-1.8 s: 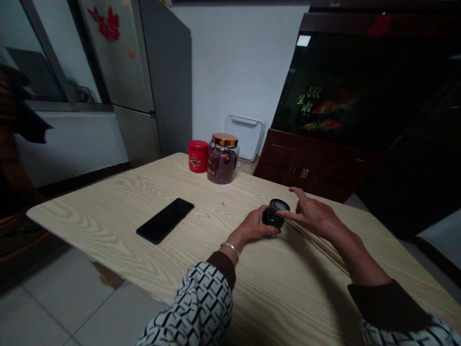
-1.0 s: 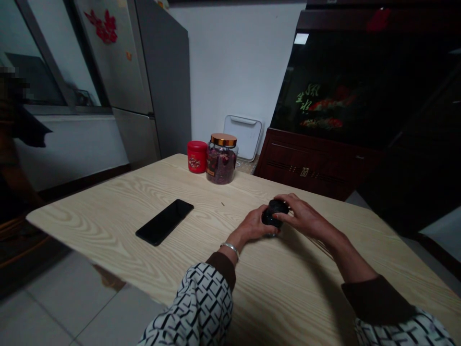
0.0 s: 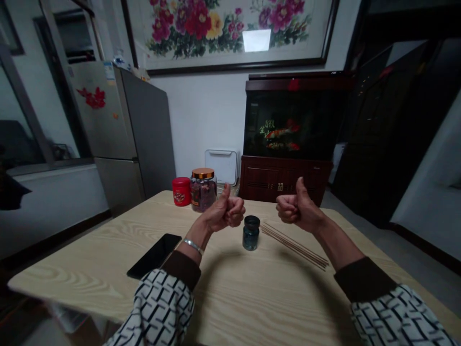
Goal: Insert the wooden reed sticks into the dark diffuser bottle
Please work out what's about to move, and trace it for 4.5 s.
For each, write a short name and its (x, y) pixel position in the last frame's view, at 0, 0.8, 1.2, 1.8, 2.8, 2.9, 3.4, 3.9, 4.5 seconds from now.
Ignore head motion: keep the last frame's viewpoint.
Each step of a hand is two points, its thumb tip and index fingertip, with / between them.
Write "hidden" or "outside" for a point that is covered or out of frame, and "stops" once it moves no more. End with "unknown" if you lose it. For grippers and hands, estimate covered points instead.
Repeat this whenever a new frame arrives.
round dark brown bottle cap: (251, 221) (251, 221) (249, 218) (249, 220) (251, 220) (249, 220) (262, 211) (263, 260) (263, 260)
left hand: (230, 182)/(231, 212) (223, 195)/(229, 220) (259, 242)/(252, 226) stops
right hand: (298, 177)/(293, 208) (287, 194)/(281, 223) (242, 223)/(254, 218) (246, 226)/(248, 213) (250, 229)/(245, 215) (248, 232)/(242, 210) (260, 216)/(261, 203) (263, 265)/(265, 250) (285, 242)/(285, 247)

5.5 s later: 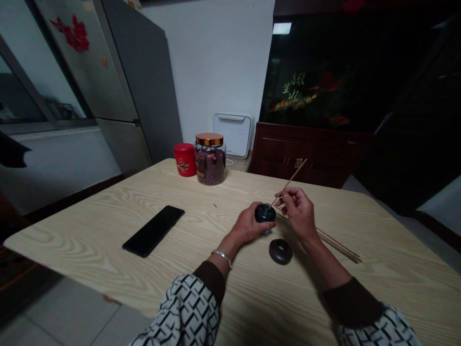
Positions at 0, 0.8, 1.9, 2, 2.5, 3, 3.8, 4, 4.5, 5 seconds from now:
wooden reed stick: hidden (314, 226) (323, 169) (320, 168) (286, 177) (286, 177) (286, 177) (286, 177) hidden hidden
wooden reed stick: hidden hidden hidden hidden hidden (313, 224) (316, 168) (313, 167) (290, 179) (290, 179)
right hand: (284, 190)/(283, 192) (307, 224)/(308, 228) (315, 174)/(319, 176) (309, 174)/(313, 175) (281, 192)/(281, 196) (313, 223)/(313, 225) (306, 177)/(307, 175) (297, 179)/(298, 178) (303, 213)/(304, 215) unknown

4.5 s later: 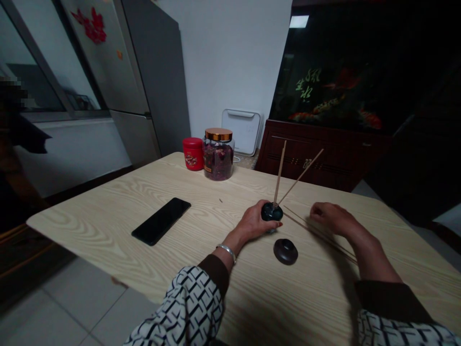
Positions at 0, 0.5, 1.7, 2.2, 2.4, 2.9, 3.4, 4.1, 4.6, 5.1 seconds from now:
wooden reed stick: hidden hidden hidden (316, 235) (317, 232) (322, 227) (342, 167) (305, 178) stops
wooden reed stick: hidden hidden hidden hidden hidden (320, 242) (320, 242) (320, 242) (318, 239) (334, 175)

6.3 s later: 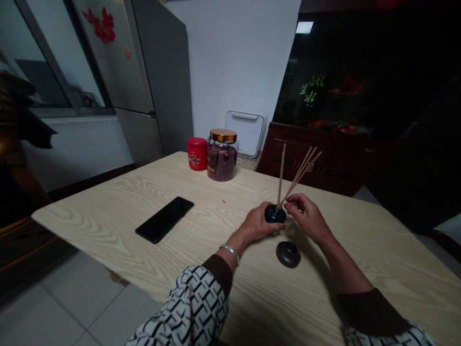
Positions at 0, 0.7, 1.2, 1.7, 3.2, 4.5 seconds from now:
dark glass diffuser bottle: (274, 217) (275, 209) (281, 203) (281, 203) (276, 215) (275, 220)
bunch of wooden reed sticks: hidden (293, 176) (299, 167) (299, 167) (295, 180) (320, 247)
left hand: (285, 228)/(276, 208) (281, 227)/(268, 201) (274, 215)/(272, 200) (288, 139)/(275, 82) (285, 230)/(278, 201) (282, 234)/(277, 210)
right hand: (285, 205)/(286, 201) (276, 207)/(277, 198) (300, 212)/(299, 205) outside (275, 206)/(274, 199) (293, 261)/(284, 236)

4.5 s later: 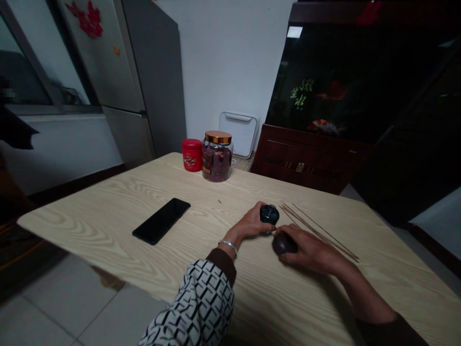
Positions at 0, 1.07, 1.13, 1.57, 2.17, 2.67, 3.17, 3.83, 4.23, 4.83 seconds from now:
round dark brown bottle cap: (285, 244) (273, 202) (273, 202) (275, 203) (271, 202) (273, 203) (278, 206) (278, 206) (278, 206) (270, 201)
left hand: (275, 230)/(270, 208) (275, 230)/(270, 210) (274, 229)/(270, 210) (276, 229)/(271, 208) (276, 229)/(271, 207) (274, 228)/(272, 208) (264, 232)/(255, 220) (262, 109)/(267, 173) (255, 157)/(259, 203) (278, 230)/(270, 209)
right hand: (285, 254)/(277, 232) (268, 206)/(273, 199) (267, 205)/(277, 198) (290, 186)/(293, 182) (277, 202)/(282, 189) (270, 209)/(271, 197) unknown

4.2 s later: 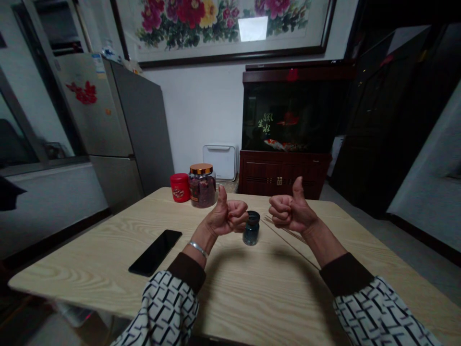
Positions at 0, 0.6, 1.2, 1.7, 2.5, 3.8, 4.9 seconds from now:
round dark brown bottle cap: (253, 216) (248, 215) (250, 214) (251, 215) (250, 216) (260, 211) (260, 264)
left hand: (221, 184)/(231, 215) (259, 239)/(252, 222) stops
right hand: (299, 177)/(289, 209) (240, 220)/(252, 214) (247, 219)/(250, 212) (250, 226)/(242, 209) (248, 229)/(238, 209) (258, 216)/(257, 204) (288, 241)/(290, 245)

